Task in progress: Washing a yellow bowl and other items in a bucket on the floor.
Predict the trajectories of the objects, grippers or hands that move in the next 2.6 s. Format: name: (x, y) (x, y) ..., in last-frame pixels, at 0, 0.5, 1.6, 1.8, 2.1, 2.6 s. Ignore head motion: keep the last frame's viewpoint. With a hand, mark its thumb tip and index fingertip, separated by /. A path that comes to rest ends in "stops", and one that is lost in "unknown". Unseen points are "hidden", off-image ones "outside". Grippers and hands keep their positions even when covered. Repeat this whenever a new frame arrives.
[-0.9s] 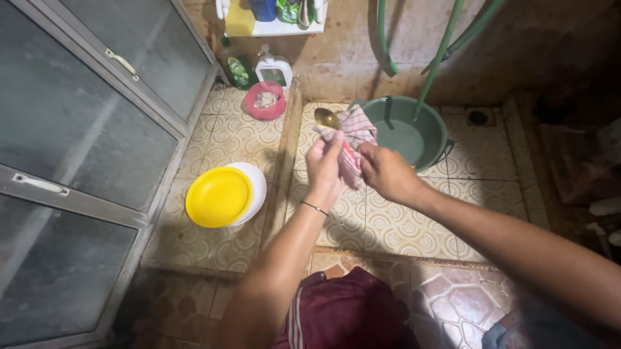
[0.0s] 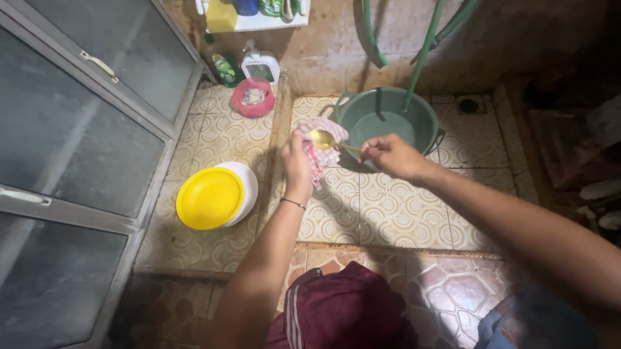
red and white checkered cloth: (322, 150) (329, 146) (347, 184) (349, 188) (343, 183) (352, 183)
gold metal spoon: (340, 145) (351, 153) (371, 166) (371, 173) (375, 163) (375, 164)
left hand: (302, 132)/(312, 139) (321, 142)/(305, 122) (352, 181)/(356, 174) (353, 185)/(358, 178) (345, 183)/(351, 174) (357, 184)/(364, 170)
right hand: (365, 151)/(360, 163) (366, 159)/(364, 168) (377, 166)/(381, 173) (380, 171)/(384, 180) (388, 167)/(392, 175) (374, 174)/(372, 178)

